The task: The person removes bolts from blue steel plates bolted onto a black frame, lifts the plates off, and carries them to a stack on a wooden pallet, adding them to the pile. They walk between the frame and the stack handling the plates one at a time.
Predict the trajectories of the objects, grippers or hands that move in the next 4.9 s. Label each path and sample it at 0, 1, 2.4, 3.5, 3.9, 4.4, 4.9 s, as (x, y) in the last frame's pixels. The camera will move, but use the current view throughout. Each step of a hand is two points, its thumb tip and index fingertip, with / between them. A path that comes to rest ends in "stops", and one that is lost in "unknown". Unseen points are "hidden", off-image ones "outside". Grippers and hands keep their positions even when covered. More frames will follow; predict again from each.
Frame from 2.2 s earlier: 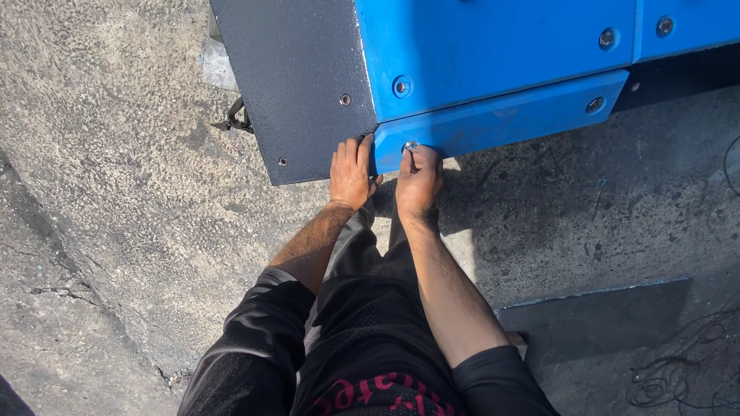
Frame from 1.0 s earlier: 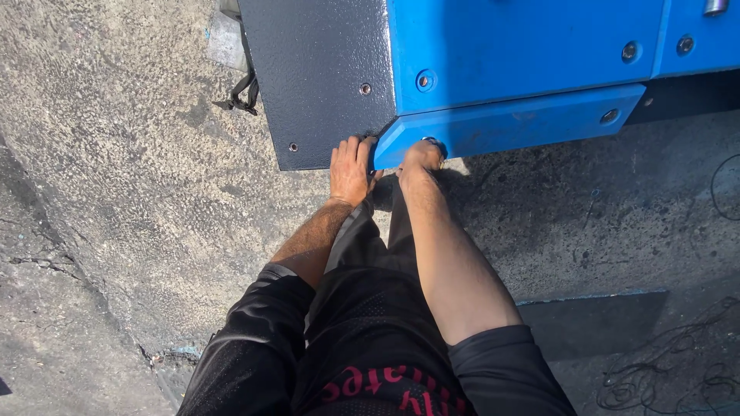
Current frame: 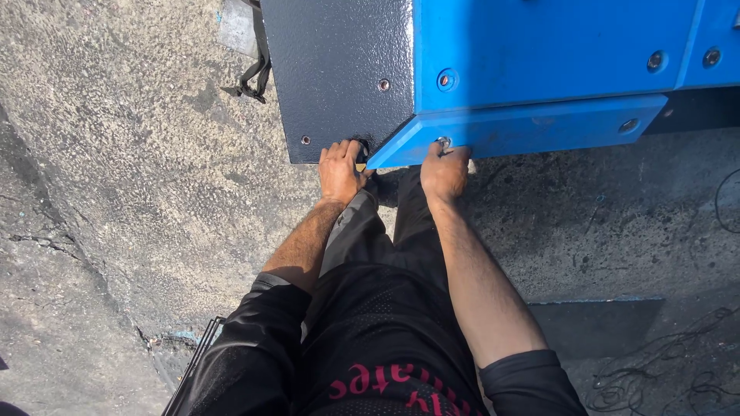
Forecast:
left hand: (372, 171)/(357, 150) (370, 172)/(360, 151) (370, 173)/(359, 152) (372, 153)/(358, 153) (366, 155)/(371, 155) (349, 157)/(330, 167) (421, 80)/(410, 68)
right hand: (441, 143)/(453, 151) (443, 139)/(449, 151) (461, 146)/(454, 156) (645, 125)/(629, 126) (638, 129)/(625, 128) (615, 147)/(608, 146) (550, 140)/(542, 146)

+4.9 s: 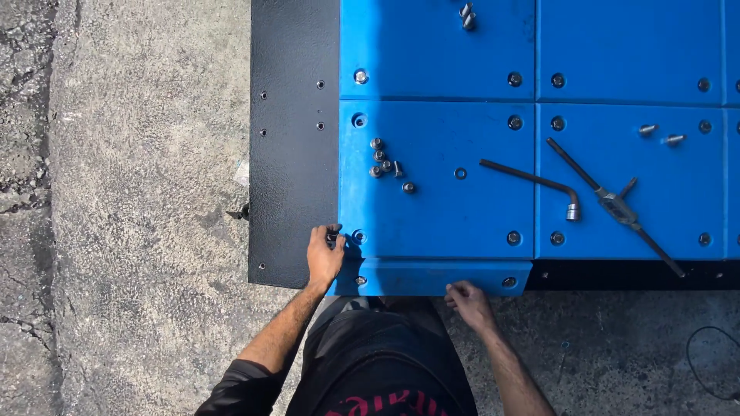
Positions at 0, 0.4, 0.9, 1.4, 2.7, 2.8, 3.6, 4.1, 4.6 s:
left hand: (340, 236)/(334, 228) (338, 229)/(330, 224) (257, 288)/(257, 287) (87, 295)/(95, 296) outside outside outside outside outside
right hand: (449, 286)/(449, 290) (412, 291)/(413, 294) (318, 248)/(324, 246) (182, 280)/(195, 274) outside outside outside outside outside

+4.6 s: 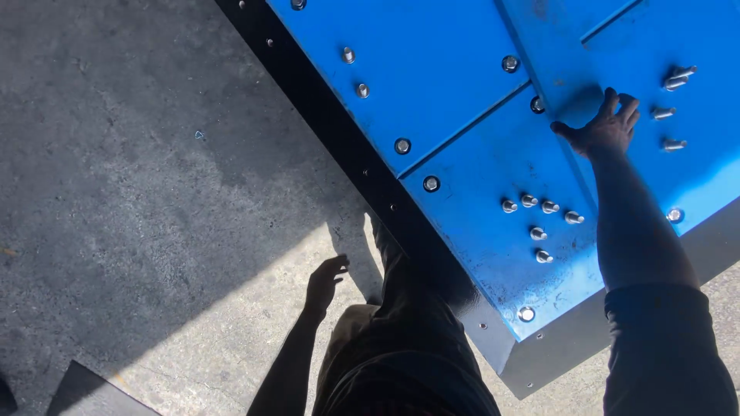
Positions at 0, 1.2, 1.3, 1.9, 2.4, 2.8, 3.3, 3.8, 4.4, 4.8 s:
narrow blue plate with angled end: (553, 64) (401, 271) (393, 287) (434, 270) (446, 274) stops
steel hex bolt: (543, 257) (543, 257) (543, 257) (543, 257) (543, 257) (543, 257) (543, 257) (543, 257) (544, 305) (485, 347)
left hand: (337, 264)/(347, 259) (361, 258)/(400, 222) (348, 269)/(389, 237) (401, 264)/(438, 240) (414, 262)/(447, 249) stops
right hand: (555, 130)/(614, 87) (377, 305)/(431, 268) (389, 304)/(418, 277) (467, 354)/(521, 351) (473, 354)/(515, 354) (471, 354)/(515, 356) (472, 356)/(515, 361) (488, 332)/(527, 340) (545, 304)/(544, 307) (483, 351)/(494, 357)

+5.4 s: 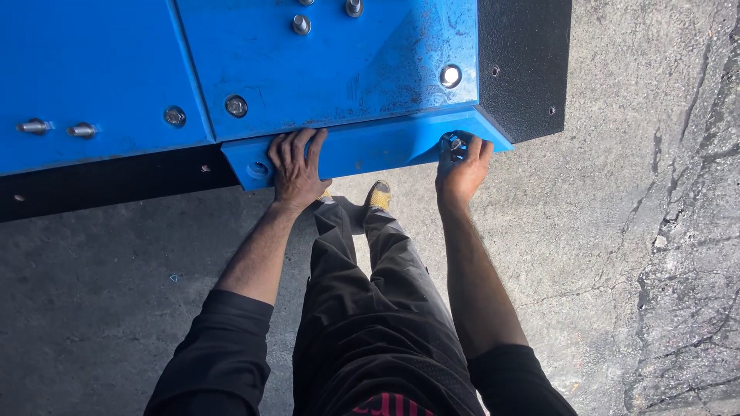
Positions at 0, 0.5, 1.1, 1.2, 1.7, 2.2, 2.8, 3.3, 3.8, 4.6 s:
left hand: (331, 176)/(323, 132) (332, 176)/(325, 132) (331, 177)/(323, 133) (331, 178)/(324, 133) (331, 176)/(323, 133) (332, 176)/(323, 132) (329, 177)/(321, 132) (322, 180)/(313, 135) (270, 175)/(244, 139) (272, 174)/(245, 136)
right hand: (442, 142)/(462, 132) (443, 144)/(455, 143) (458, 133)/(455, 152) (447, 136)/(455, 154) (446, 132)/(457, 143) (456, 129)/(450, 149) (447, 136)/(454, 152) (448, 134)/(455, 149) (448, 131)/(447, 147) (480, 132)/(477, 152)

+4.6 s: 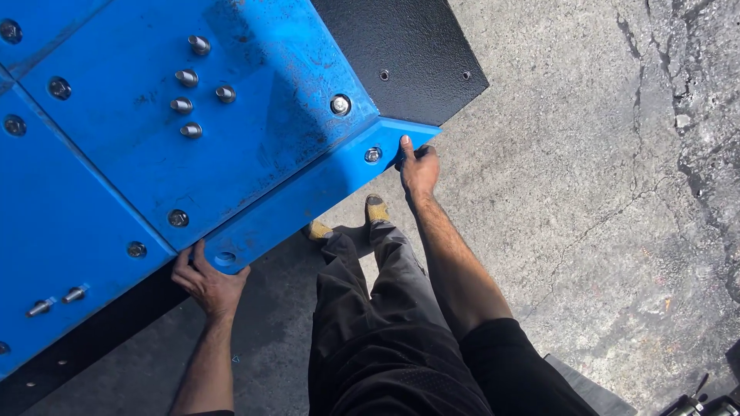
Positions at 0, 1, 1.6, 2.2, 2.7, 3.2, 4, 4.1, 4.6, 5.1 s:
narrow blue plate with angled end: (310, 199) (295, 211) (274, 220) (273, 232) (258, 228) (264, 223) (260, 226) (255, 229) (259, 224) (271, 226)
steel hex bolt: (225, 94) (225, 94) (249, 250) (225, 273) (212, 270) (218, 264) (237, 255) (237, 256) (232, 256) (222, 266)
left hand: (244, 259)/(201, 244) (237, 269)/(178, 259) (233, 277)/(181, 258) (230, 284)/(175, 266) (229, 281)/(172, 262) (231, 278)/(180, 260) (216, 276)/(182, 259) stops
right hand: (403, 138)/(414, 154) (226, 130)/(231, 102) (222, 256)/(234, 251) (208, 286)/(214, 276) (196, 282)/(203, 272) (202, 278)/(209, 271) (217, 258)/(233, 268) (214, 263)/(239, 271) (207, 263)/(228, 270) (197, 275)/(224, 268)

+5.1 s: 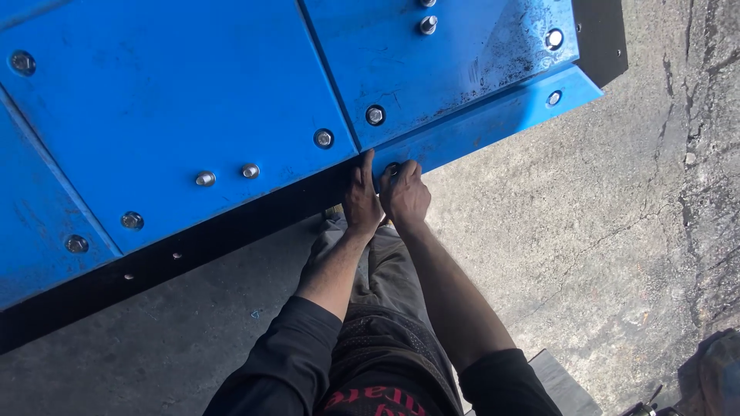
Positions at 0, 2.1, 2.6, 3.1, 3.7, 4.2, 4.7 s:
right hand: (388, 167)/(404, 170) (683, 220)/(669, 226) outside/(739, 260) outside outside outside outside

